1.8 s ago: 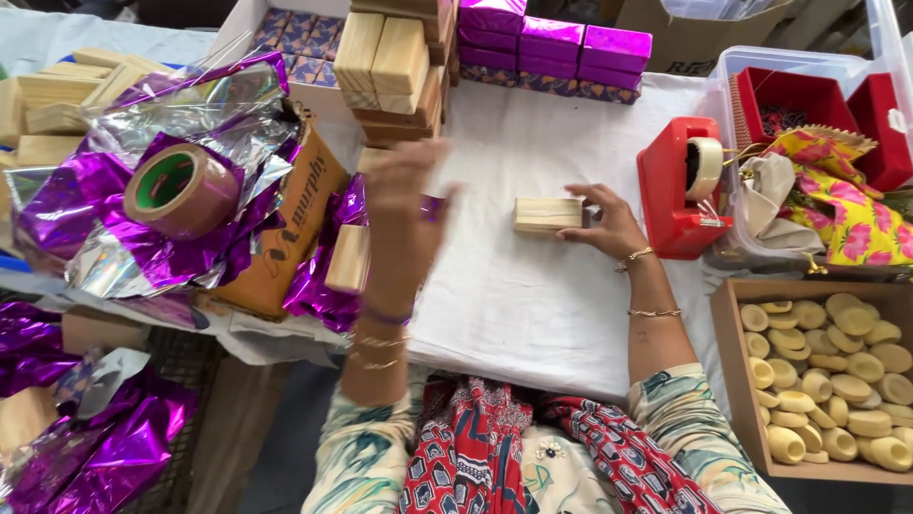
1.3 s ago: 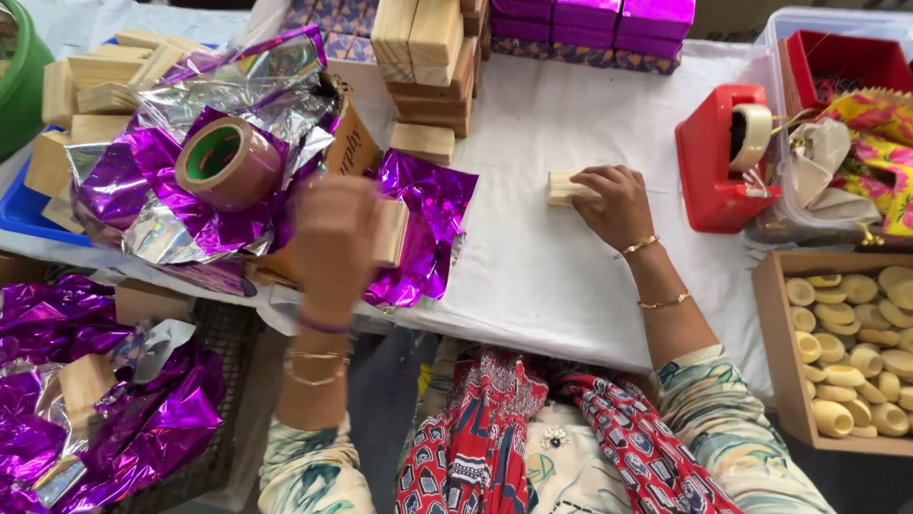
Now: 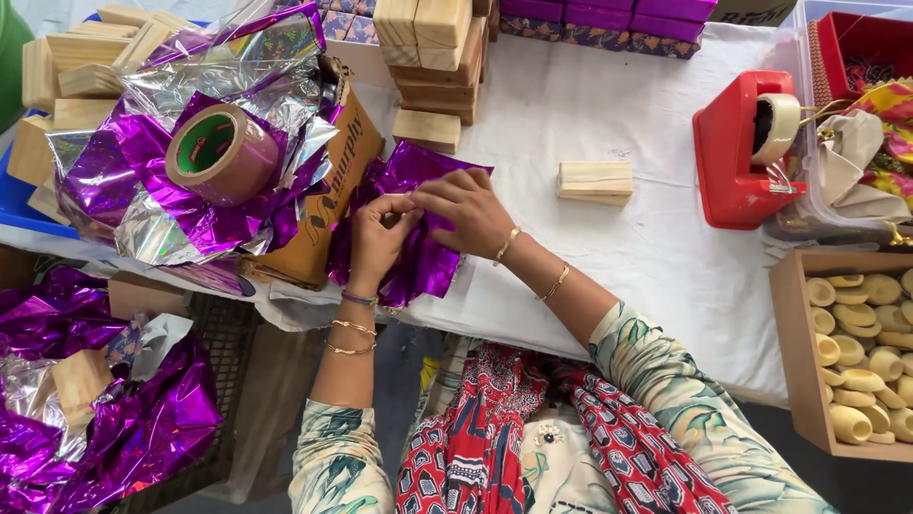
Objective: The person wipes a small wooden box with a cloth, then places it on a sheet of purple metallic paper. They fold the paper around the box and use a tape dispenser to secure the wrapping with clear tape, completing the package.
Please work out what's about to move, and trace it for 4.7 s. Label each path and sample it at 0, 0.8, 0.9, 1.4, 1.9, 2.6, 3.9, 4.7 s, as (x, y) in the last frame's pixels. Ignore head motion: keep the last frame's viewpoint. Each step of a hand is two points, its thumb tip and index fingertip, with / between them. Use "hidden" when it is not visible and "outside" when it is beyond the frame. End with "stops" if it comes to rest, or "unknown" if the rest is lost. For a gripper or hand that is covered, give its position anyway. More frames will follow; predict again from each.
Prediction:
small wooden box: (595, 181) (595, 181) (595, 181) (595, 181) (595, 181) hidden (583, 164) (591, 150)
small wooden box: hidden (397, 196) (404, 200) (378, 194) (394, 215) stops
purple metallic wrapping sheet: (421, 240) (429, 228) (429, 228) (445, 199) (536, 132) (587, 137) (588, 150) (618, 147)
left hand: (417, 209)/(417, 207) (410, 223)/(396, 188) (399, 217)/(392, 199) (400, 215)/(371, 181) (504, 238)/(449, 167) (532, 154)/(494, 110) (532, 160)/(530, 122) (577, 177)/(568, 139)
right hand: (432, 225)/(411, 192) (452, 185)/(445, 172) (450, 183)/(444, 171) (479, 159)/(476, 152) (577, 123)/(586, 128) (600, 215)/(623, 143) (586, 193)/(602, 152) (612, 216)/(628, 177)

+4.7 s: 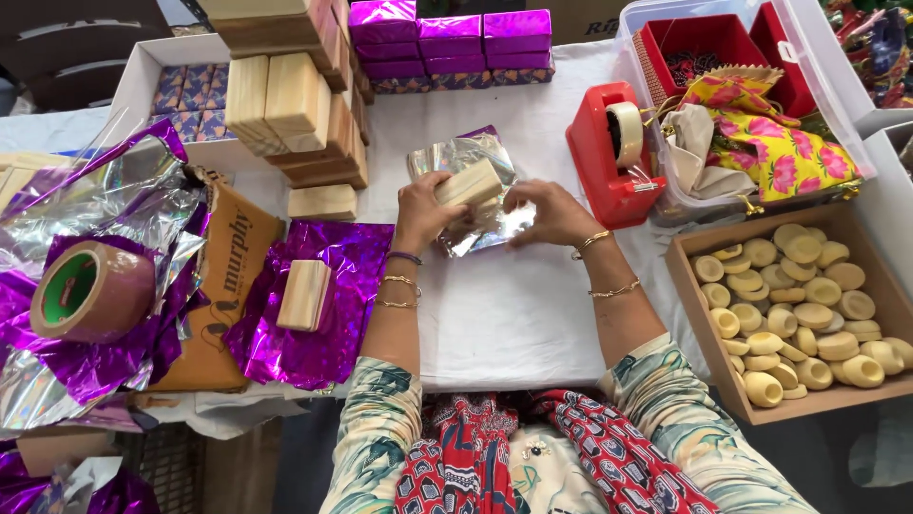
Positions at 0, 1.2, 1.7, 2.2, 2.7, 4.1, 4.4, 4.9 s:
left hand: (471, 212)/(454, 179) (473, 223)/(464, 201) (461, 212)/(455, 206) (461, 197)/(458, 186) (442, 192)/(439, 204) (468, 207)/(453, 172) (440, 190)/(427, 174) (420, 229)/(410, 187)
right hand: (508, 242)/(510, 204) (503, 197)/(507, 188) (494, 206)/(509, 153) (495, 203)/(504, 163) (497, 201)/(505, 169) (495, 193)/(511, 164) (474, 235)/(472, 216) (473, 235)/(472, 217)

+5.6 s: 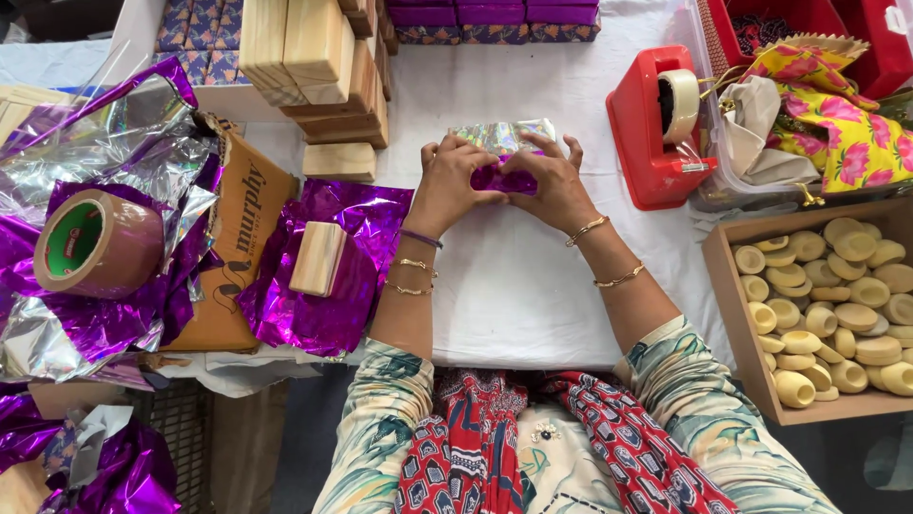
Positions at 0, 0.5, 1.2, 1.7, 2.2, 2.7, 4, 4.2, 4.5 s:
right hand: (501, 204)/(500, 176) (505, 210)/(507, 157) (508, 212)/(510, 164) (572, 150)/(574, 130) (708, 152)/(719, 150) (707, 153)/(716, 156) (705, 179)/(741, 150) stops

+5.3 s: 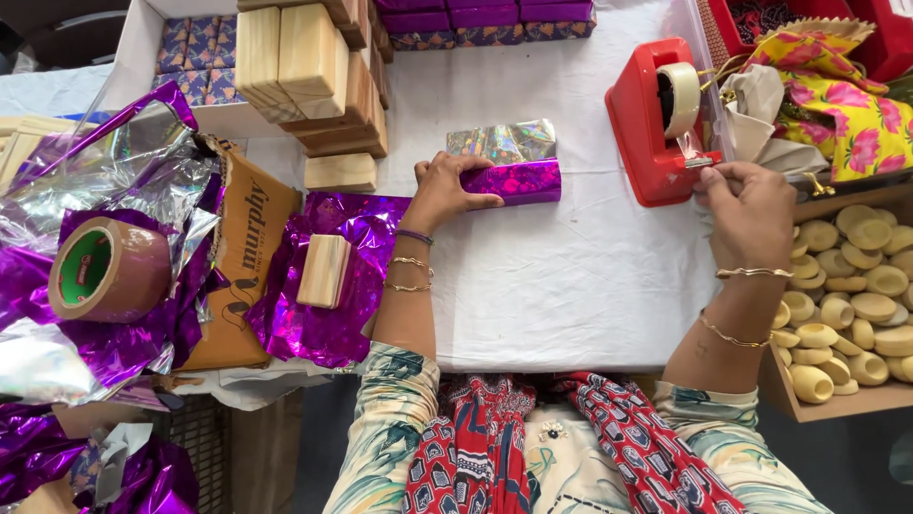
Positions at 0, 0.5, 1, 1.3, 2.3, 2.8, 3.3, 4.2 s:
piece of clear tape: (709, 170) (708, 176) (602, 171) (516, 162) (506, 174) hidden hidden hidden
left hand: (504, 208)/(489, 170) (505, 206)/(491, 168) (506, 203)/(492, 166) (501, 218)/(492, 175) (506, 221)/(500, 180) (504, 219)/(498, 182) (503, 201)/(493, 165) (475, 139)/(482, 113)
right hand: (706, 174)/(703, 177) (703, 177)/(699, 181) (604, 167)/(609, 163) (517, 160)/(522, 152) (513, 174)/(520, 165) (536, 149)/(540, 132) (553, 139)/(548, 133) (541, 148)/(566, 92)

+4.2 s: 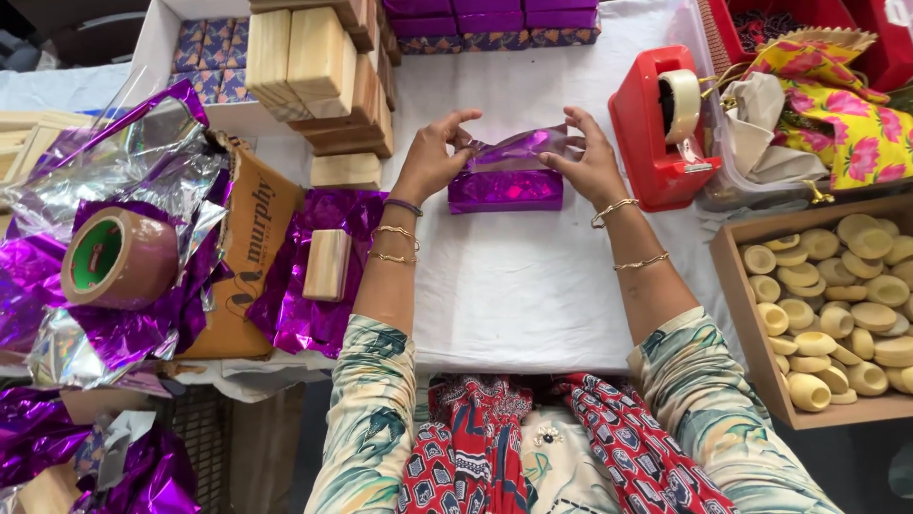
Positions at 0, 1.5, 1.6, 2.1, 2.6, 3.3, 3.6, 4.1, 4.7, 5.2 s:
piece of clear tape: hidden hidden hidden hidden hidden (717, 170) (722, 175) (718, 180) (715, 179) (709, 190)
left hand: (473, 149)/(481, 123) (496, 209)/(498, 194) stops
right hand: (539, 158)/(564, 105) (528, 200)/(524, 187) (552, 180)/(559, 159) (706, 147)/(716, 145) (704, 143)/(712, 146) (708, 167)/(757, 145) (711, 177)/(754, 160) (703, 177)/(743, 173) (703, 177)/(741, 175) (691, 191)/(725, 176)

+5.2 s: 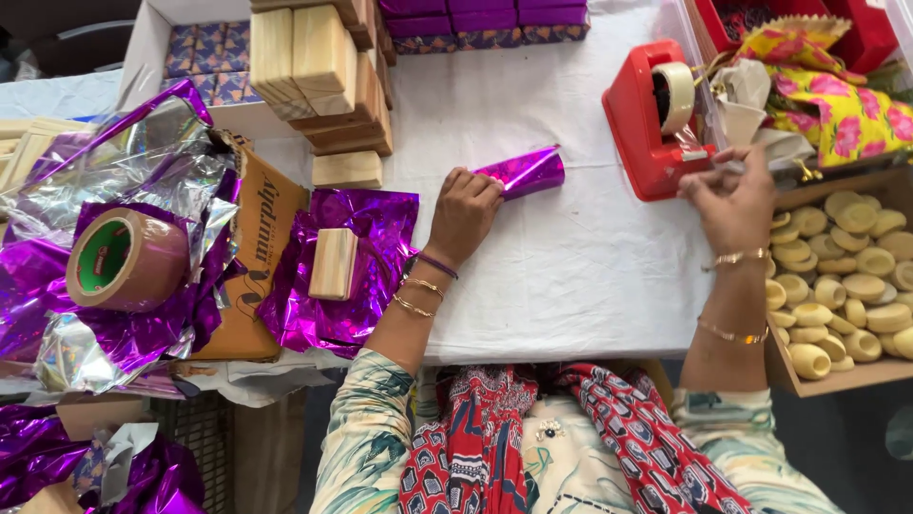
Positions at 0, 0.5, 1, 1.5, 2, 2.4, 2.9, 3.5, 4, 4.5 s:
piece of clear tape: (705, 173) (559, 203) (537, 182) (532, 186) hidden hidden hidden hidden hidden hidden
left hand: (500, 199)/(501, 183) (500, 199)/(501, 183) (499, 199)/(500, 184) (500, 198)/(500, 183) (500, 198)/(500, 183) (500, 200)/(501, 184) (504, 199)/(504, 182) (516, 181)/(517, 172) (518, 181)/(513, 177) (509, 178)/(510, 177)
right hand: (687, 175)/(720, 158) (545, 205)/(547, 200) (520, 185)/(555, 166) (521, 182)/(554, 172) (526, 195)/(552, 190) (521, 190)/(526, 180) (525, 193)/(534, 177) (531, 180)/(532, 158) (532, 178)/(529, 175) (524, 183)/(524, 164)

